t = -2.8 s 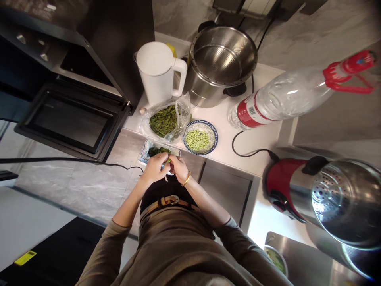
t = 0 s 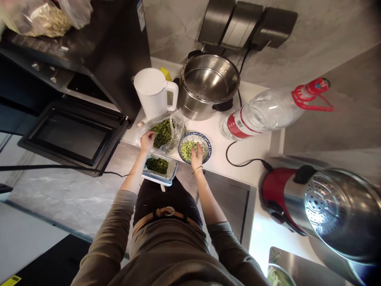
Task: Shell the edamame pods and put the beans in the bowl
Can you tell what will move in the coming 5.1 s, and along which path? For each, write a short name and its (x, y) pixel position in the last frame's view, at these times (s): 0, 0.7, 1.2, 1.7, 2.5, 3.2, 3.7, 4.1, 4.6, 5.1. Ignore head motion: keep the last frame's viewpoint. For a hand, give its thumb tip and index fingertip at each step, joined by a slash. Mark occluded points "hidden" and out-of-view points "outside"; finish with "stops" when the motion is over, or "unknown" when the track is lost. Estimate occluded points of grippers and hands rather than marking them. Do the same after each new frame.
green edamame pod: (154, 133) (162, 157) (159, 159) (157, 160) (160, 166) (159, 163) hidden hidden hidden hidden
left hand: (154, 135)/(155, 133) (159, 162)/(160, 164) (158, 160)/(158, 165) (154, 163)/(158, 159) (159, 168)/(164, 165) (157, 161)/(160, 160) (153, 143)/(158, 141) (154, 146)/(155, 145) (154, 140)/(156, 133) (156, 143)/(158, 140)
right hand: (193, 148)/(196, 142) (163, 155)/(162, 156) (159, 159)/(160, 160) (162, 160)/(162, 163) (161, 164)/(159, 170) (158, 167)/(158, 162) (170, 161)/(168, 157) (168, 161)/(167, 157) stops

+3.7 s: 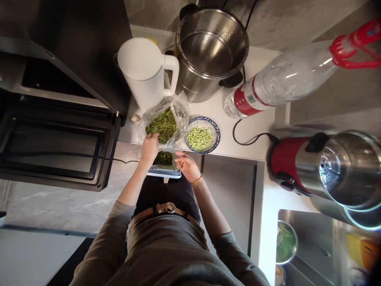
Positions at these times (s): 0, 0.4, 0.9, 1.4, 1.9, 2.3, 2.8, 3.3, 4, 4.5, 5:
green edamame pod: hidden hidden hidden (157, 135) (172, 157) (174, 159) (175, 158) (172, 161) stops
left hand: (155, 140)/(160, 136) (156, 142)/(157, 140) (155, 136)/(156, 127) (158, 138)/(160, 135) (172, 160)/(171, 157) (173, 162)/(170, 163) (174, 159)/(174, 163) (172, 163)/(175, 166) (175, 168)/(167, 175) (171, 166)/(167, 176) (170, 166)/(167, 174)
right hand: (180, 158)/(177, 153) (179, 158)/(176, 154) (176, 157)/(174, 153) (177, 156)/(175, 154) (178, 151)/(181, 163) (177, 154)/(180, 165) (180, 158)/(179, 166) (171, 163)/(175, 170) (175, 160)/(176, 169) (176, 161)/(170, 168) (177, 162)/(172, 169)

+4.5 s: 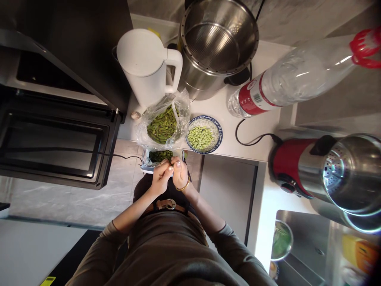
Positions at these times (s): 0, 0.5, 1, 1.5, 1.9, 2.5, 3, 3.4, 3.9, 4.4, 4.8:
green edamame pod: (172, 164) (173, 166) (174, 167) (171, 166) (171, 161) (160, 154) hidden hidden hidden hidden hidden
small handful of shelled beans: hidden hidden hidden hidden hidden (178, 157) (183, 151) (185, 157) hidden hidden hidden
left hand: (172, 167)/(166, 177) (170, 167)/(167, 175) (172, 170)/(168, 175) (166, 167)/(165, 175) (169, 164)/(168, 165) (160, 157)/(161, 160) (159, 147)/(163, 144) (154, 131)/(158, 129) (174, 154)/(172, 149) (173, 156)/(174, 154) (170, 161)/(174, 158)
right hand: (176, 162)/(171, 168) (177, 164)/(172, 170) (176, 167)/(172, 171) (172, 166)/(169, 171) (173, 162)/(169, 163) (180, 156)/(176, 154) (191, 147)/(184, 140) (189, 150)/(186, 146) (178, 148)/(178, 158) (177, 152)/(179, 161) (174, 160)/(174, 162)

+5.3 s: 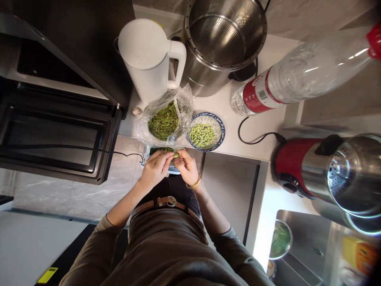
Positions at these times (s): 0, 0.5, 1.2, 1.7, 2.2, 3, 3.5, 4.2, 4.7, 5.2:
green edamame pod: hidden hidden hidden hidden (169, 142) (174, 152) (172, 154) (171, 154) (173, 148) (170, 147)
left hand: (170, 158)/(174, 155) (168, 155)/(170, 155) (160, 136)/(163, 135) (160, 133)/(162, 130) (171, 142)/(168, 139) (174, 155)/(171, 160) (169, 148)/(166, 162) (166, 149)/(165, 159) (168, 149)/(166, 155) (163, 147)/(161, 157)
right hand: (175, 158)/(175, 162) (173, 159)/(177, 163) (174, 156)/(171, 163) (174, 145)/(179, 147) (177, 136)/(173, 151) (178, 145)/(177, 158) (177, 148)/(171, 155) (174, 149)/(174, 154) (170, 152)/(169, 153) (172, 151)/(171, 151)

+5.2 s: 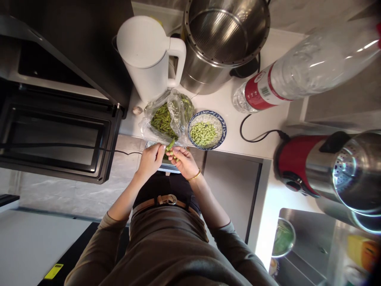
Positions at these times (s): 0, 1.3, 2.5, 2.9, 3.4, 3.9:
small handful of shelled beans: (176, 160) hidden hidden hidden (187, 152) (204, 132)
left hand: (163, 147)/(161, 156) (169, 156)/(166, 163) (167, 153)/(165, 159) (173, 156)/(171, 156) (169, 150)/(167, 152) (172, 156)/(173, 155)
right hand: (173, 151)/(171, 151) (173, 150)/(173, 158) (173, 149)/(169, 149) (174, 150)/(172, 147) (188, 143)/(184, 139) (200, 135)/(204, 124)

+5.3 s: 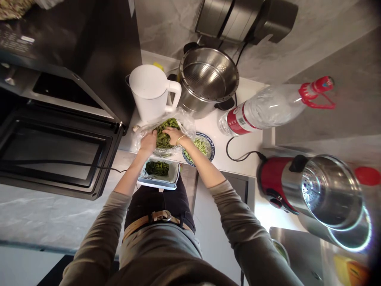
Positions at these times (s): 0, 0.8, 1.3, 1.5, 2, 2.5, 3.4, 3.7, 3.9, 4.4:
green edamame pod: hidden (166, 135) (170, 167) (169, 168) (170, 166) (169, 170) (169, 171) (169, 169) stops
left hand: (153, 140)/(156, 135) (157, 140)/(159, 131) (170, 170)/(168, 167) (168, 171)/(166, 171) (169, 169)/(170, 174) (168, 173)/(169, 174) (167, 173)/(166, 174) (167, 168)/(167, 176) (168, 167)/(166, 176) (168, 167)/(167, 171)
right hand: (171, 141)/(162, 132) (165, 139)/(162, 136) (174, 162)/(171, 163) (172, 164)/(169, 165) (175, 163)/(169, 163) (181, 161)/(178, 162) (171, 171)/(169, 170) (171, 170)/(169, 169) (170, 170)/(169, 168) (171, 169)/(170, 165)

